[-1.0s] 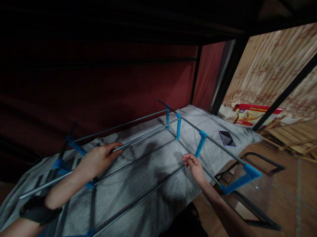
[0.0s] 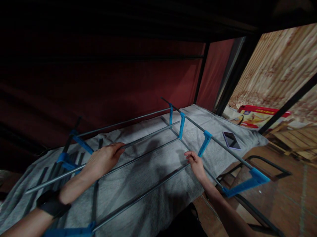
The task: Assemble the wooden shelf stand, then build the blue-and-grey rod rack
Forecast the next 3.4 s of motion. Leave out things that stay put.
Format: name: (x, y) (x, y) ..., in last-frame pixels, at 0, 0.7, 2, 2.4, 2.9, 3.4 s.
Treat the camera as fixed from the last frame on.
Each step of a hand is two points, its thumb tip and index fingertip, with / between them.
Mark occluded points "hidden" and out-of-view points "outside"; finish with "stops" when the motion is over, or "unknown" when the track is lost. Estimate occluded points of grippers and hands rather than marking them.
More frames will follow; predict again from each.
pair of grey metal rods: (121, 147) (123, 143) (140, 159) (144, 162) (156, 156) (164, 151)
left hand: (123, 148)/(124, 147) (129, 144)/(129, 143) (137, 164)/(140, 161) (134, 173)/(139, 166) (126, 182)/(132, 168) (128, 186)/(134, 176)
right hand: (188, 157)/(185, 155) (182, 158)/(180, 157) (166, 155)/(160, 151) (159, 157)/(157, 157) (166, 156)/(166, 155) (171, 152)/(169, 149)

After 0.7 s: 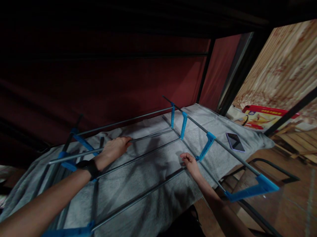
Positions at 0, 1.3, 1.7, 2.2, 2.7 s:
pair of grey metal rods: (124, 142) (141, 159) (145, 162) (156, 156) (165, 151)
left hand: (130, 143)/(130, 142) (137, 164)/(140, 161) (134, 173)/(139, 166) (126, 182)/(132, 168) (128, 186)/(134, 176)
right hand: (184, 160)/(181, 158) (167, 156)/(161, 151) (159, 158)/(157, 157) (167, 156)/(167, 155) (172, 153)/(170, 150)

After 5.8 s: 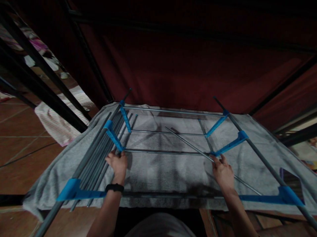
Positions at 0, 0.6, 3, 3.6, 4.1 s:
pair of grey metal rods: (207, 157) (175, 146) (164, 130) (166, 131) (168, 131)
left hand: (122, 152)/(117, 150) (142, 142)/(138, 138) (136, 132)/(133, 132) (135, 129)/(133, 133) (135, 128)/(134, 131)
right hand: (215, 164)/(212, 157) (184, 150)/(180, 148) (178, 132)/(173, 129) (159, 133)/(156, 130) (152, 131)/(147, 130)

